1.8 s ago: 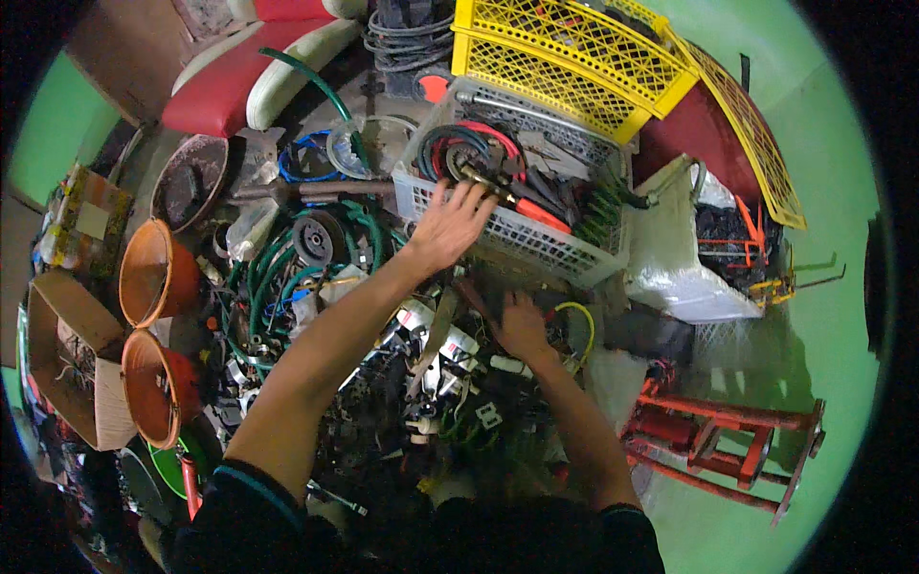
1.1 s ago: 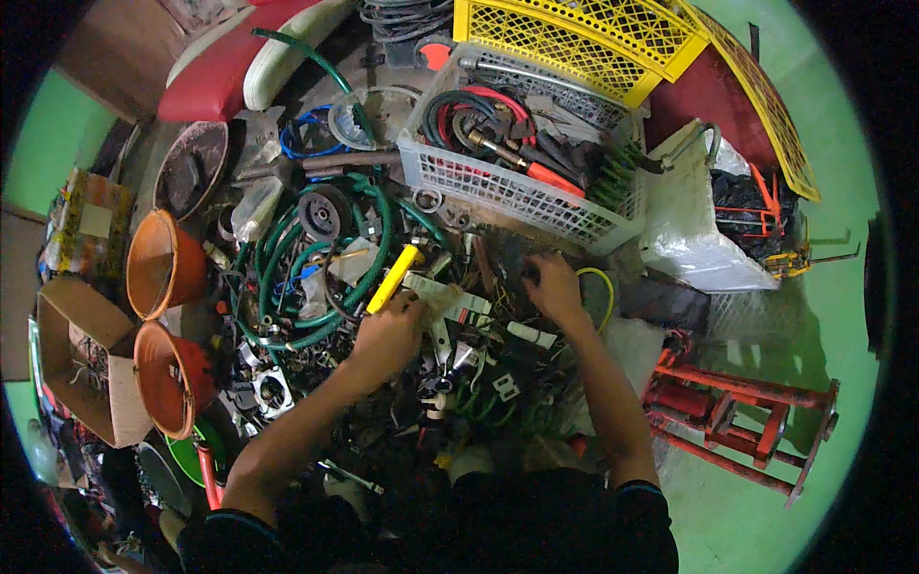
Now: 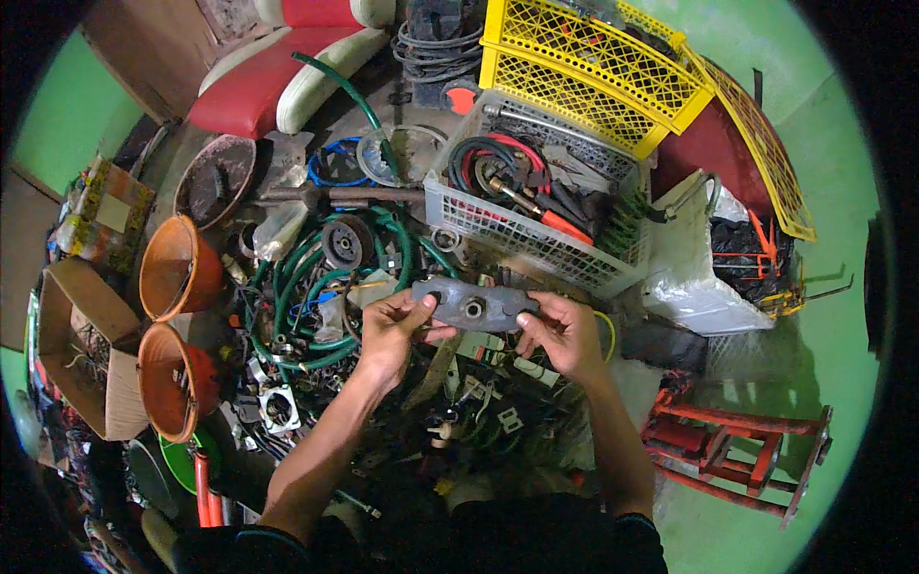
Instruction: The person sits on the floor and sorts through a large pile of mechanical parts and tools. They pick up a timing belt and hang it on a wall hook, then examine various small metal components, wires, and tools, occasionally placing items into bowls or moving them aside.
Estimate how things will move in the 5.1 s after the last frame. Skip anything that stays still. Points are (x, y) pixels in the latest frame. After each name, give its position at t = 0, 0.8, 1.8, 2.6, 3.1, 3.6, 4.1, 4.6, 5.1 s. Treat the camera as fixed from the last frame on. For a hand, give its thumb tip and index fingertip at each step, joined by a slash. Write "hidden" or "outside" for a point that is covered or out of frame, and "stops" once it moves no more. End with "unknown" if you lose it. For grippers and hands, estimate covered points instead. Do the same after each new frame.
grey metal plate with center hole: (474, 307) (580, 179) hidden hidden hidden hidden hidden hidden hidden
white L-shaped metal bracket: (452, 379) (452, 379) (452, 379) (452, 379) (452, 379) (436, 348) (334, 319) (294, 316) (282, 372)
long beige flat strip: (435, 370) (435, 370) (435, 370) (439, 342) (405, 355) (376, 356) (372, 347) stops
yellow U-shaped plastic handle: (408, 313) (408, 313) (408, 313) (408, 313) (408, 313) (393, 333) (336, 393) stops
white rectangular box with red label: (466, 339) (466, 339) (466, 339) (466, 339) (456, 317) (457, 326) (457, 335) stops
left hand: (434, 298)/(444, 298) (551, 171)/(548, 172) (405, 287)/(409, 275) (431, 385)/(423, 356) (359, 385)/(362, 367) (343, 376)/(347, 355) (290, 341)/(299, 336) (245, 352)/(245, 329) (224, 374)/(218, 371)
right hand: (524, 317)/(523, 297) (608, 189)/(610, 188) (527, 312)/(526, 296) (453, 382)/(455, 352) (473, 362)/(473, 348) (451, 368)/(467, 356) (373, 317)/(373, 299) (382, 353)/(361, 304) (379, 342)/(360, 300)

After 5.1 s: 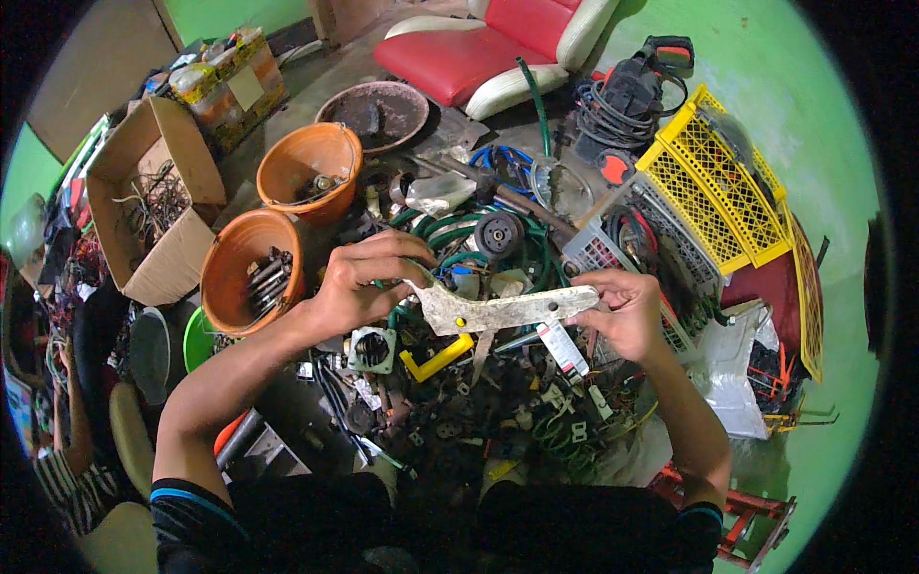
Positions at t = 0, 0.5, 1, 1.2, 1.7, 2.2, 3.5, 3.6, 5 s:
white L-shaped metal bracket: (492, 311) (479, 302) (490, 298) (491, 295) (472, 300) (624, 247) hidden hidden hidden
left hand: (412, 289)/(426, 283) (412, 270)/(423, 237) (417, 257)/(425, 207) (422, 250)/(425, 198) (405, 267)/(406, 223) (589, 225)/(598, 195) (467, 263)/(472, 256) (424, 300)/(430, 295) (461, 370)/(465, 349)
right hand: (571, 321)/(571, 285) (566, 317)/(570, 279) (568, 320)/(574, 280) (568, 321)/(578, 285) (544, 329)/(549, 292) (662, 282)/(674, 260) (592, 285)/(587, 275) (563, 313)/(556, 303) (516, 350)/(516, 337)

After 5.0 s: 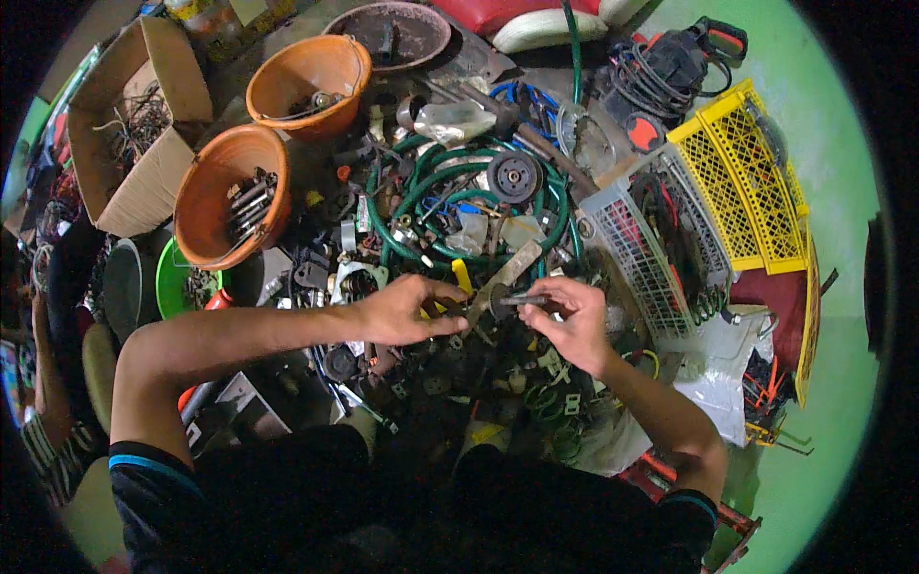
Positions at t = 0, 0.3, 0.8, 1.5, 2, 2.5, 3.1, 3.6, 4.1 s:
dark metal disc with shaft: (507, 301) (500, 290) (489, 295) (494, 292) (508, 280) (509, 292) (517, 295) (505, 305) (516, 309)
left hand: (462, 326)/(467, 300) (480, 317)/(486, 284) (469, 315)/(472, 288) (477, 320)/(484, 274) (481, 313)/(491, 265) (484, 320)/(489, 287) (484, 315)/(491, 295) (458, 298)/(461, 288) (471, 289)/(453, 320)
right hand: (526, 310)/(528, 295) (528, 305)/(528, 287) (518, 310)/(516, 289) (522, 310)/(524, 295) (543, 304)/(546, 289) (536, 314)/(537, 282) (508, 327)/(510, 256) (489, 324)/(499, 267) (496, 324)/(507, 275)

